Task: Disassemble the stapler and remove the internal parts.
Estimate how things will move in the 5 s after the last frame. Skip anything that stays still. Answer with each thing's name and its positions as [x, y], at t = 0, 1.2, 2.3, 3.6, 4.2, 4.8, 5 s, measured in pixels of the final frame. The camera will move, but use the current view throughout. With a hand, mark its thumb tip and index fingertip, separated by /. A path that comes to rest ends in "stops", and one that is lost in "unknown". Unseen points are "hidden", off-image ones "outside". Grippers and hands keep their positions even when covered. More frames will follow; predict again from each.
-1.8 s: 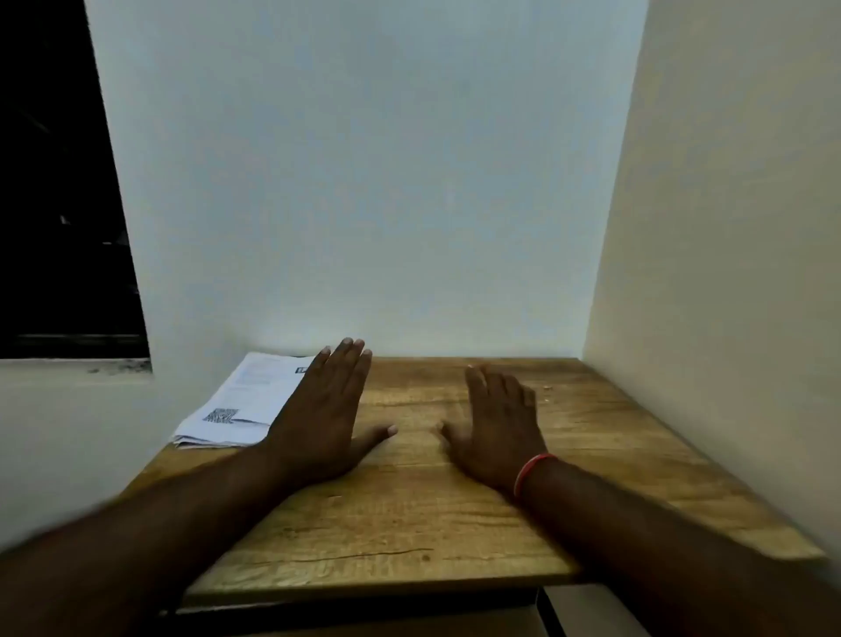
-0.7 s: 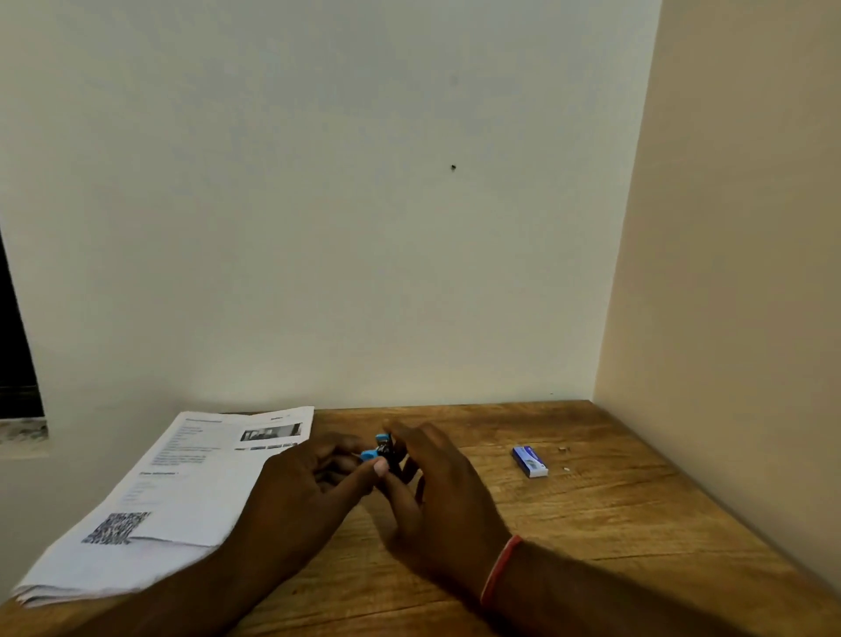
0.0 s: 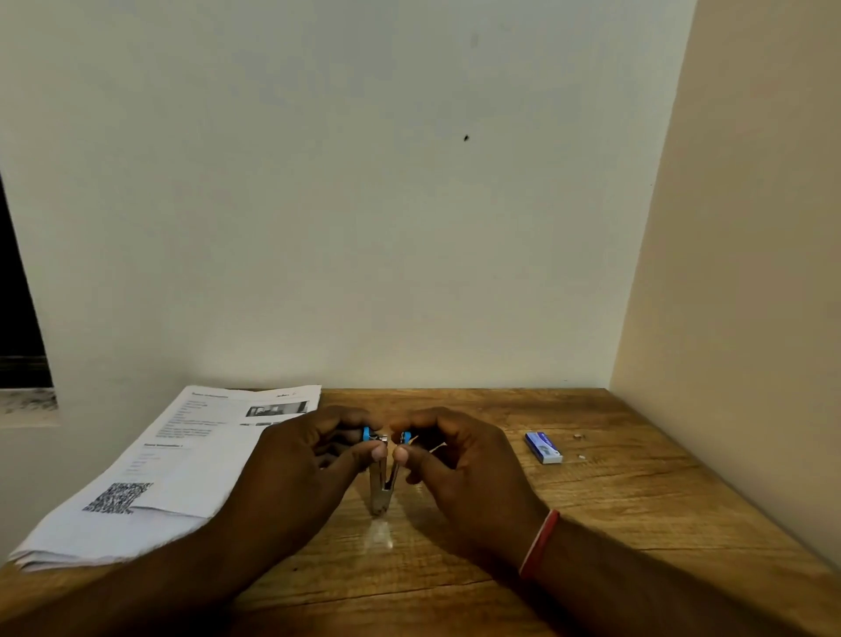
blue and metal stapler: [384, 466] [389, 481] [395, 487] [395, 483] [397, 486] [411, 484] [411, 483]
left hand: [380, 451]/[376, 427] [381, 455]/[367, 426] [401, 461]/[389, 441] [390, 453]/[378, 440] [361, 498]/[357, 476] [403, 503]/[423, 449] [401, 505]/[417, 451]
right hand: [401, 451]/[394, 430] [399, 454]/[399, 418] [396, 450]/[394, 452] [416, 440]/[410, 449] [430, 435]/[421, 439] stops

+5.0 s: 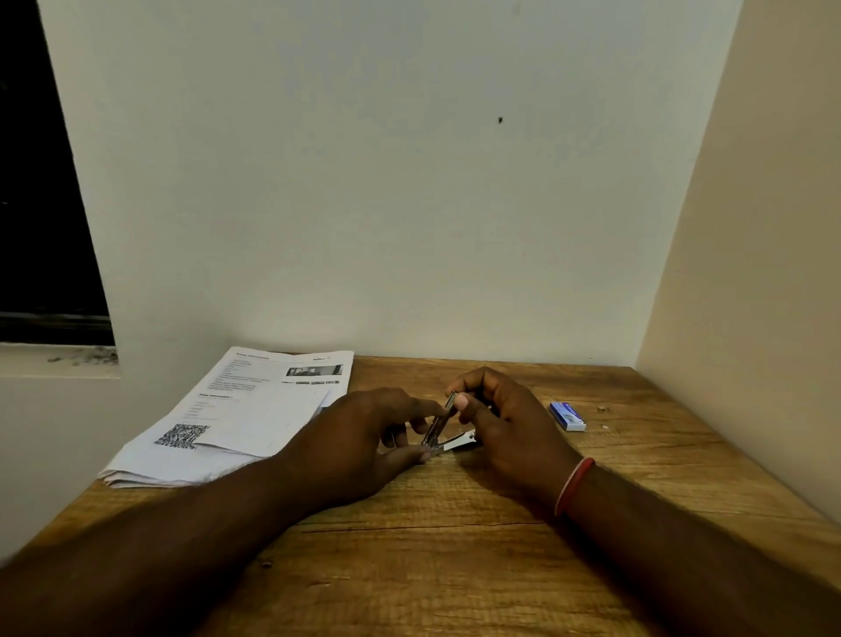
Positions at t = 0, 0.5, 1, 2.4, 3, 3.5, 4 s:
blue and metal stapler: [442, 436] [442, 435] [436, 433] [424, 440] [426, 437] [420, 441] [411, 442]
left hand: [433, 454]/[449, 406] [427, 452]/[413, 439] [428, 454]/[427, 420] [421, 450]/[418, 429] [423, 450]/[415, 420] [423, 454]/[417, 416] [396, 452]/[407, 408]
right hand: [463, 398]/[451, 398] [462, 396]/[453, 397] [460, 398]/[452, 399] [434, 421]/[437, 427] [417, 437]/[419, 431] [434, 421]/[428, 405] [449, 456]/[441, 441]

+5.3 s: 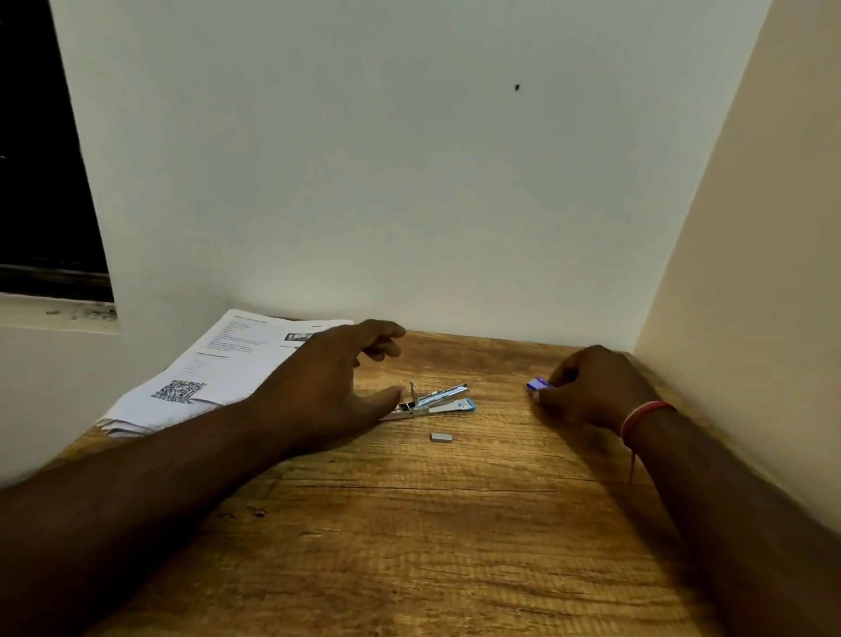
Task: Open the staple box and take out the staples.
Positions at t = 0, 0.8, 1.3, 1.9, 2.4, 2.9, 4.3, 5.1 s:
small blue staple box: [540, 386] [448, 403] [437, 426] [412, 460] stops
left hand: [405, 392]/[404, 331] [418, 372]/[420, 402] [422, 455]/[417, 420] [393, 478]/[381, 448] stops
right hand: [536, 395]/[550, 393] [444, 419]/[443, 394] [435, 446]/[425, 404] [456, 469]/[448, 439] [444, 457]/[443, 457] [444, 453]/[445, 457] [440, 458]/[438, 456] [449, 435]/[448, 439]

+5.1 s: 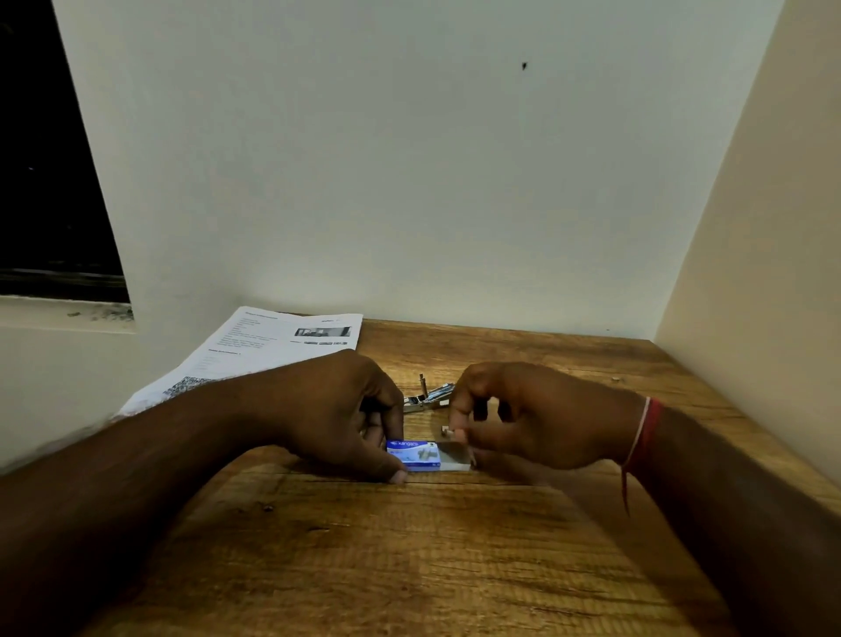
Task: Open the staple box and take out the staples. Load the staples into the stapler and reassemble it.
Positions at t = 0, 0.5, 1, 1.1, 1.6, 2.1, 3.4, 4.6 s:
short strip of staples: [447, 432] [479, 388] [469, 395] [465, 393] [451, 389] [449, 364] [444, 390] hidden
left hand: [408, 475]/[395, 445] [407, 468]/[395, 442] [411, 465]/[405, 429] [428, 425]/[431, 375] [440, 393]/[447, 376] [433, 379]/[429, 357] [418, 405]/[439, 367] [419, 402]/[436, 364]
right hand: [461, 430]/[460, 434] [485, 388]/[475, 402] [477, 394]/[465, 407] [475, 391]/[460, 404] [462, 392]/[449, 405] [469, 366]/[452, 362] [453, 383]/[445, 382] [474, 388]/[458, 383]

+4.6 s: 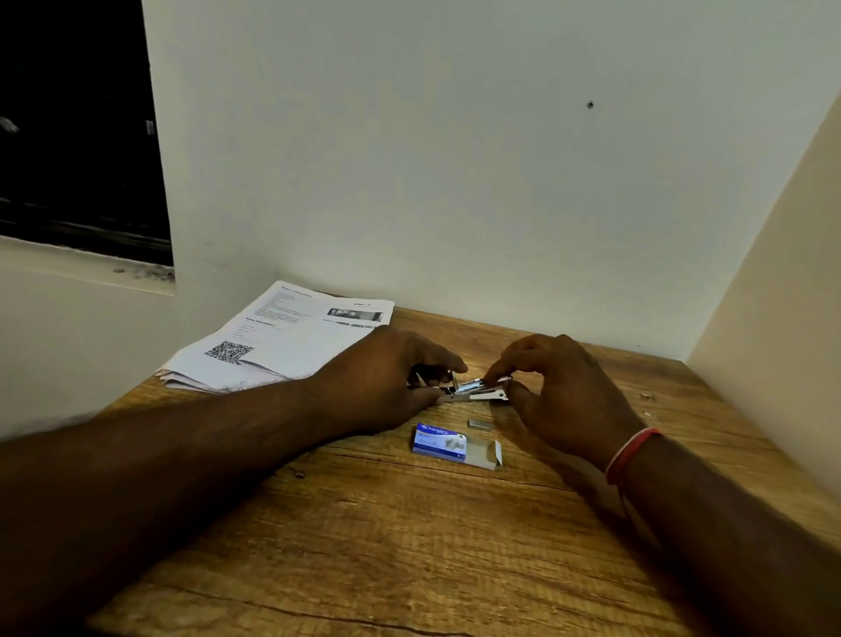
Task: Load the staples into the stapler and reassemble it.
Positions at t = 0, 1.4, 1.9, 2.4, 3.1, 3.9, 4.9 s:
blue and metal stapler: [464, 391] [477, 391] [473, 389] [464, 385] [469, 375] [466, 364] [440, 374]
left hand: [448, 391]/[469, 356] [466, 404]/[484, 374] [455, 392]/[478, 368] [439, 396]/[443, 361] [464, 371]/[450, 354] [467, 380]/[458, 367] [438, 379]/[412, 371]
right hand: [503, 384]/[487, 378] [500, 381]/[492, 377] [502, 382]/[500, 364] [508, 370]/[505, 356] [486, 368]/[488, 328] [472, 377]/[479, 304] [481, 420]/[470, 384]

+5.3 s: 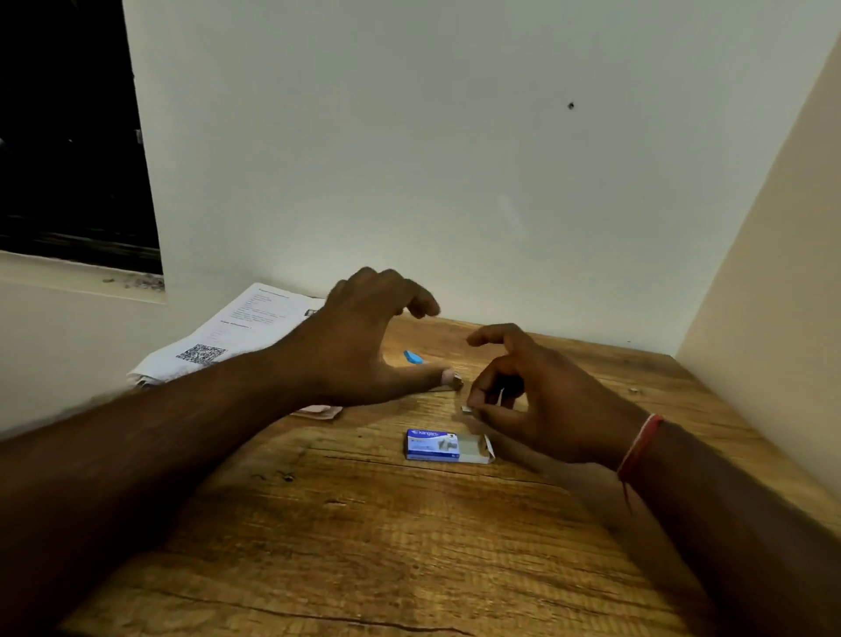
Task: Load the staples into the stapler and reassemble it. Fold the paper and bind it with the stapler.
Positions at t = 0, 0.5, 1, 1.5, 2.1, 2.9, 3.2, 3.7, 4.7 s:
small blue staple box: [444, 447] [446, 446] [445, 441] [447, 441] [448, 433] [582, 389] [586, 391] [596, 396] [596, 396]
short strip of staples: [468, 410] [469, 439] [472, 440] [468, 437] hidden hidden hidden hidden hidden
folded white paper: [263, 338] [263, 338] [263, 338] [263, 338] [263, 338] [263, 338] [263, 338] [273, 350] [395, 290]
left hand: [453, 381]/[439, 317] [438, 456]/[435, 416] [420, 453]/[425, 419] [426, 453]/[430, 419] [440, 451]/[440, 420] [437, 401]/[424, 394] [350, 280]/[336, 294] [318, 359]/[287, 329] [373, 270]/[379, 287]
right hand: [475, 414]/[467, 340] [473, 444]/[448, 348] [502, 435]/[488, 416] [486, 434]/[480, 427] [464, 446]/[456, 422] [583, 401]/[603, 397] [568, 389]/[593, 368] [435, 405]/[450, 339] [485, 359]/[496, 334]

